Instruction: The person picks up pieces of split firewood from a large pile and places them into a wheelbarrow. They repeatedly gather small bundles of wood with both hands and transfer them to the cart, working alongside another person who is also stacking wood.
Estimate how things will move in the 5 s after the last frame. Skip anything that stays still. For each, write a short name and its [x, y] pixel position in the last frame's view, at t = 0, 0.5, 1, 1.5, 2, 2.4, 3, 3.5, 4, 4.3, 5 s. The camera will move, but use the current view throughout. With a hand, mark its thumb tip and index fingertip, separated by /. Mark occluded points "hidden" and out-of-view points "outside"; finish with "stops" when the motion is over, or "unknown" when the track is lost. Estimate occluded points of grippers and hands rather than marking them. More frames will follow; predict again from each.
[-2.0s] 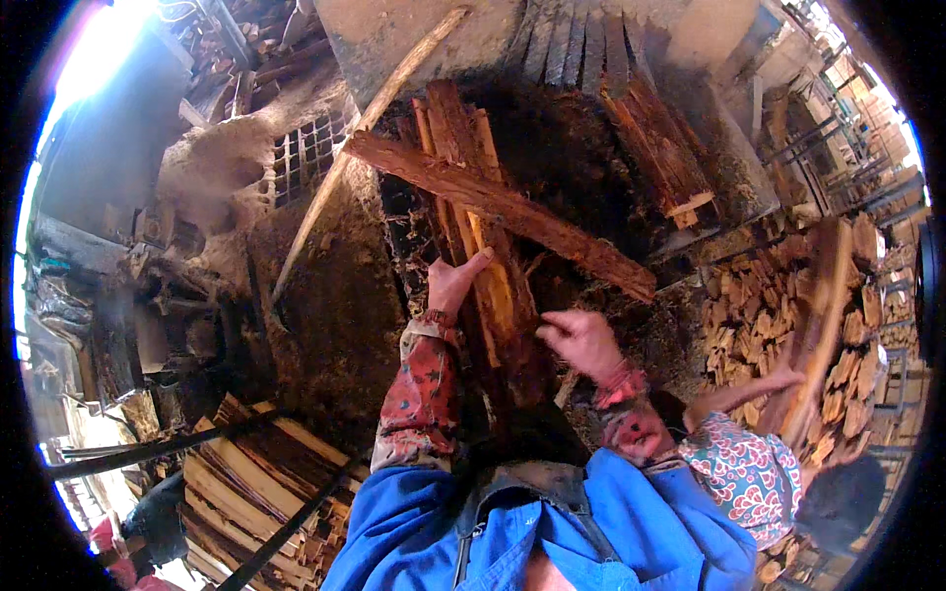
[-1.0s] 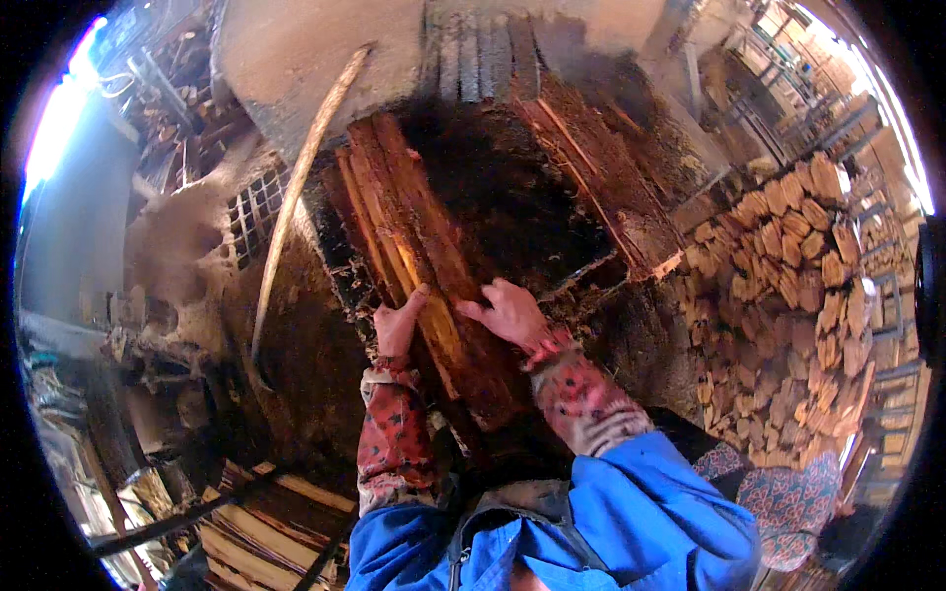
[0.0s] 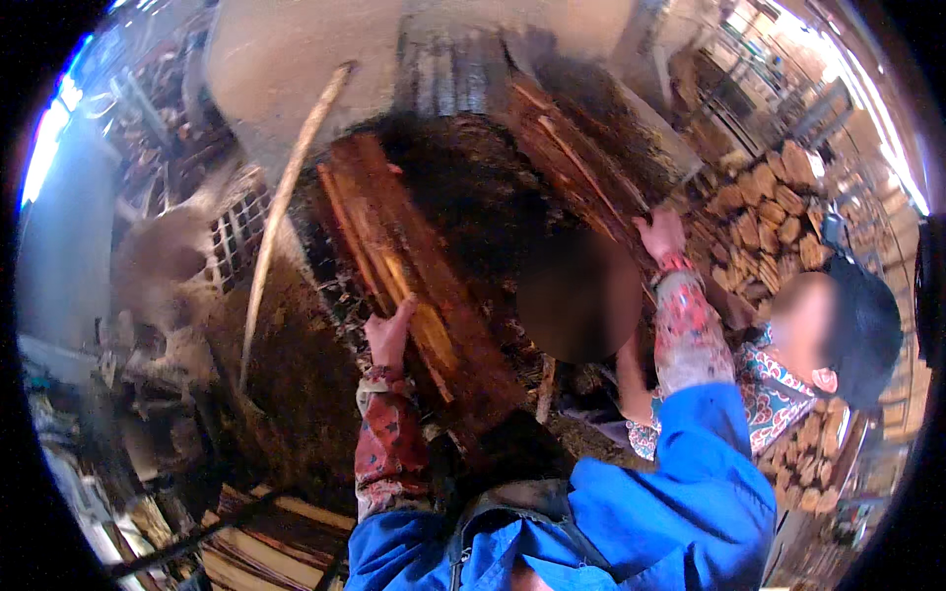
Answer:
pointed pale wood slat: hidden hidden hidden hidden [476, 164] [476, 227] [488, 235] stops
narrow dark bark strip: hidden hidden hidden hidden hidden hidden [590, 142] [598, 193] [462, 199] [439, 243] hidden
left hand: [411, 297]/[405, 300] [417, 304]/[406, 315] [420, 305]/[410, 319] [422, 299]/[413, 302] [417, 299]/[410, 298] [418, 300]/[411, 302] [417, 301]/[408, 307] [415, 301]/[408, 308] [424, 304]/[416, 303] [422, 305]/[414, 303] [417, 291]/[412, 295]
right hand: [636, 220]/[652, 216] [484, 309]/[501, 295] [493, 322]/[509, 308] [553, 270]/[555, 241] [521, 215]/[525, 188] [493, 298]/[492, 279] [627, 187]/[642, 176] [644, 220]/[653, 199] [514, 270]/[522, 246] [467, 292]/[474, 265] [505, 241]/[515, 223]

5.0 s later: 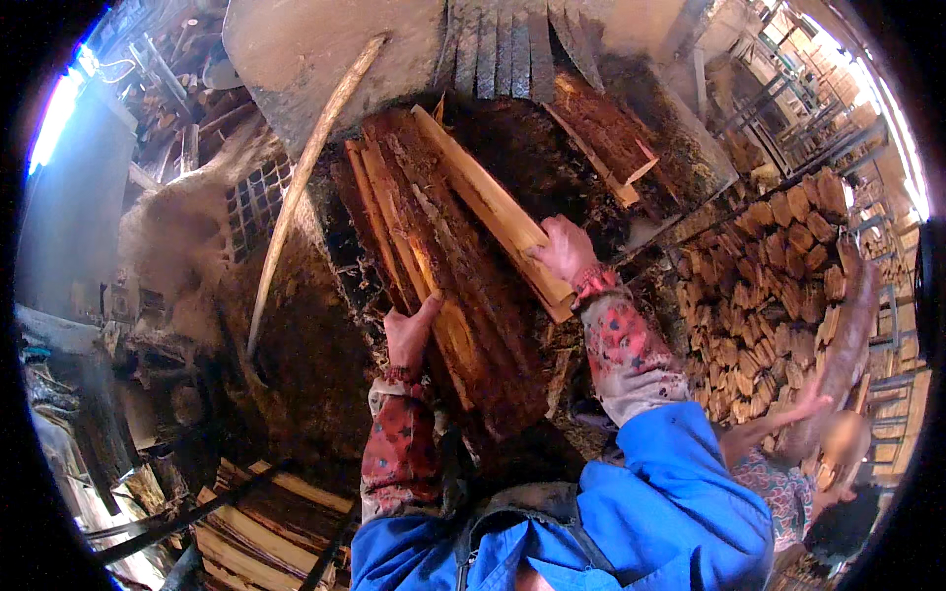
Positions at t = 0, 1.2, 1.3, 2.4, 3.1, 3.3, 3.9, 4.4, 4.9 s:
bundle of reddish bark slabs: [440, 273] [440, 276] [441, 278] [444, 277] [437, 275] [429, 265] [418, 254] [431, 264] [427, 262]
pointed pale wood slat: [519, 259] [519, 259] [519, 259] [519, 259] [519, 259] [519, 259] [519, 259] [503, 184] [499, 214]
long tan wood slab: [495, 210] [484, 235] [484, 235] hidden hidden hidden hidden hidden hidden
pale knotted plank with red edges: hidden [608, 148] [607, 151] [515, 217] [518, 209] [488, 246] [458, 240] [474, 243] [474, 243]
left hand: [437, 297]/[431, 298] [434, 298]/[426, 299] [435, 298]/[426, 300] [437, 298]/[436, 298] [439, 292]/[434, 288] [425, 286]/[423, 286] [437, 279]/[422, 276] [445, 288]/[433, 286] [442, 285]/[431, 282]
right hand: [532, 250]/[544, 231] [616, 203]/[626, 179] [599, 213]/[610, 190] [532, 252]/[551, 225] [544, 267]/[551, 259] [506, 301]/[514, 289] [471, 279]/[499, 274] [535, 226]/[555, 202] [518, 238]/[532, 235]

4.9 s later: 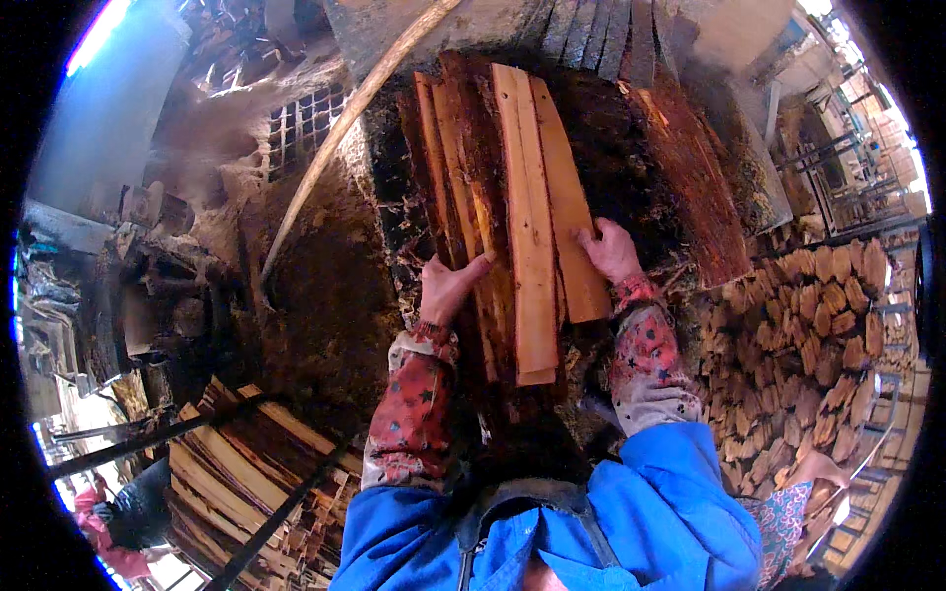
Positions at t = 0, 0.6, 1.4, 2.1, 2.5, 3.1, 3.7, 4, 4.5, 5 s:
bundle of reddish bark slabs: [476, 229] [456, 272] [463, 315] [454, 341] [420, 399] [429, 465] [468, 515] [479, 575] outside outside
pointed pale wood slat: [566, 199] [549, 247] [534, 286] [520, 320] [472, 361] [432, 424] [449, 487] [450, 557] outside outside
pale knotted plank with red edges: [529, 222] [502, 271] [487, 315] [482, 347] [443, 394] [428, 455] [456, 504] [464, 562] outside outside
left hand: [487, 257]/[474, 250] [458, 313]/[452, 305] [478, 360]/[465, 343] [467, 402]/[457, 381] [433, 453]/[433, 418] [429, 491]/[453, 480] [464, 535]/[479, 517] outside/[489, 572] outside outside
right hand: [573, 227]/[586, 226] [551, 291]/[563, 276] [535, 324]/[528, 320] [527, 367]/[521, 348] [500, 390]/[496, 369] [458, 433]/[459, 425] [463, 481]/[467, 470] [457, 543]/[463, 525] outside outside

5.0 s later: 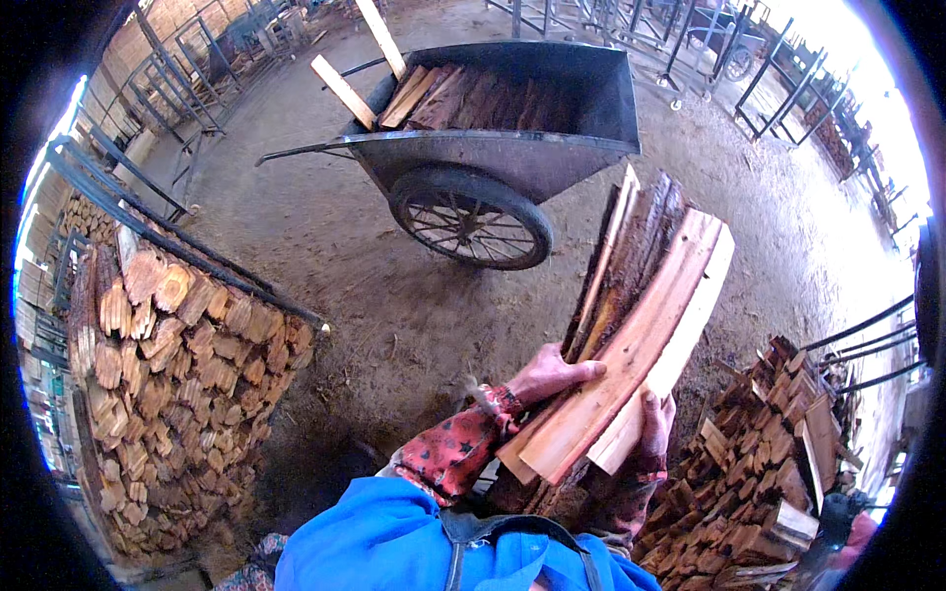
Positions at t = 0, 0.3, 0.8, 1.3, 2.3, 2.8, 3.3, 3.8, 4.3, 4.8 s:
bundle of reddish bark slabs: [618, 332] [617, 326] [615, 330] [604, 226] [574, 209] [574, 209] [574, 209] [577, 210] [583, 215] [589, 232]
pointed pale wood slat: [673, 347] [675, 328] [656, 310] [639, 206] [624, 235] stops
pale knotted plank with red edges: [633, 347] [629, 336] [615, 318] [609, 193] [605, 213] stops
left hand: [603, 369]/[598, 356] [604, 370]/[599, 353] [600, 367]/[593, 348] [574, 217]/[559, 226] [547, 271]/[527, 268] [547, 261]/[530, 254] [526, 265]/[518, 246] [555, 328]/[564, 318] [553, 319]/[566, 307] [558, 328]/[543, 317]
right hand: [648, 392]/[650, 375] [647, 384]/[646, 362] [646, 372]/[643, 345] [656, 245]/[649, 250] [602, 321]/[615, 322] [605, 320]/[618, 325] [604, 322]/[619, 326] stops

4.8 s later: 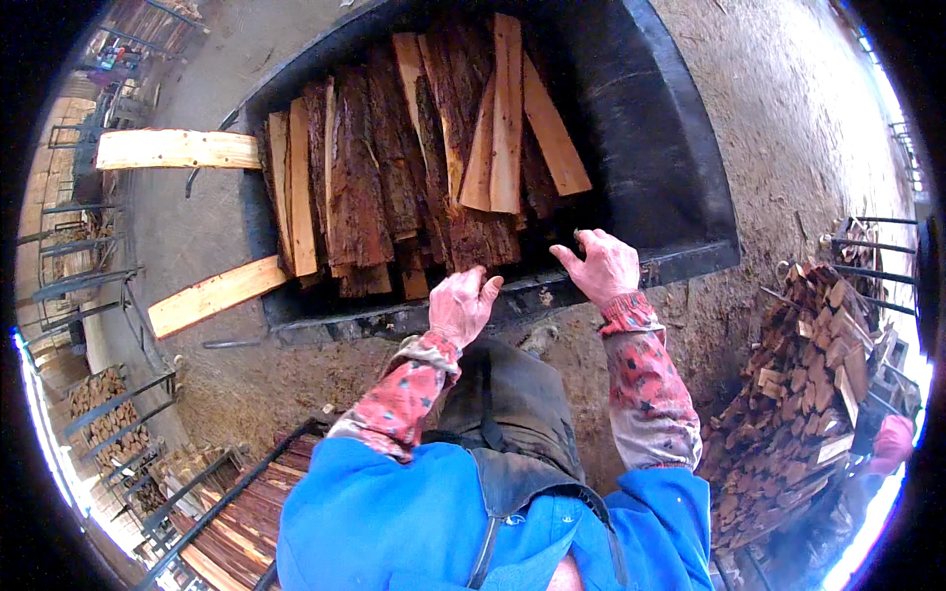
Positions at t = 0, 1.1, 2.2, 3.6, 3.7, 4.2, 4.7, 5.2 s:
left hand: [502, 278]/[485, 271] [507, 225]/[495, 207] [625, 383]/[628, 372] [716, 514]/[716, 510] [715, 526]/[715, 522] outside outside outside
right hand: [557, 250]/[581, 239] [550, 476]/[545, 481] [608, 522]/[598, 523] outside outside outside outside outside

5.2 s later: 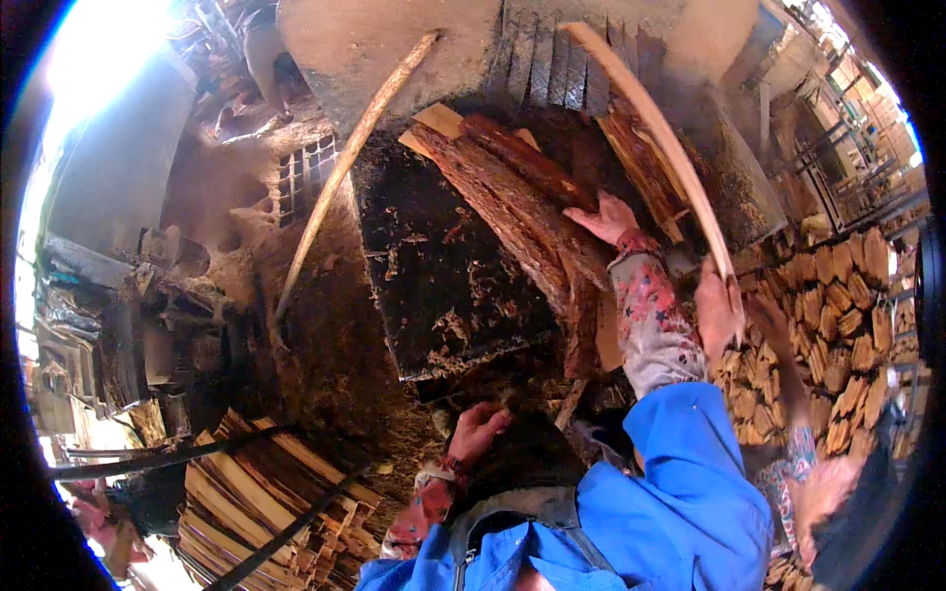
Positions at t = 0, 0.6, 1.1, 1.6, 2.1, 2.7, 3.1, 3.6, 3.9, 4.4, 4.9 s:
bundle of bark slabs and pale boards: [525, 207] [489, 271] [482, 284] [473, 281] [482, 289] [480, 281] [483, 285] [475, 285] [474, 281] [477, 286] [474, 272]
short dark bark piece: hidden [540, 214] [540, 214] [540, 214] [540, 214] [523, 231] [487, 218] [487, 218] [487, 218] [487, 218] hidden
reddish-brown bark slab: hidden hidden hidden [572, 185] [572, 185] [572, 185] [572, 185] [556, 181] [546, 188] [531, 247] [466, 278]
left hand: [505, 412]/[506, 410] [449, 370]/[465, 378] [455, 364]/[462, 363] [464, 331]/[457, 322] [469, 315]/[460, 308] [468, 317]/[457, 309] [469, 318]/[457, 312] [470, 319]/[460, 309] [471, 319]/[460, 312] [474, 321]/[462, 312] [454, 312]/[460, 314]
right hand: [568, 215]/[596, 198] [521, 299]/[560, 266] [519, 314]/[552, 282] [508, 318]/[533, 289] [638, 321]/[681, 306] [525, 232]/[535, 220] [529, 205]/[544, 193] [582, 236]/[598, 205] [575, 242]/[588, 215] [564, 329]/[578, 305] [489, 376]/[515, 334]

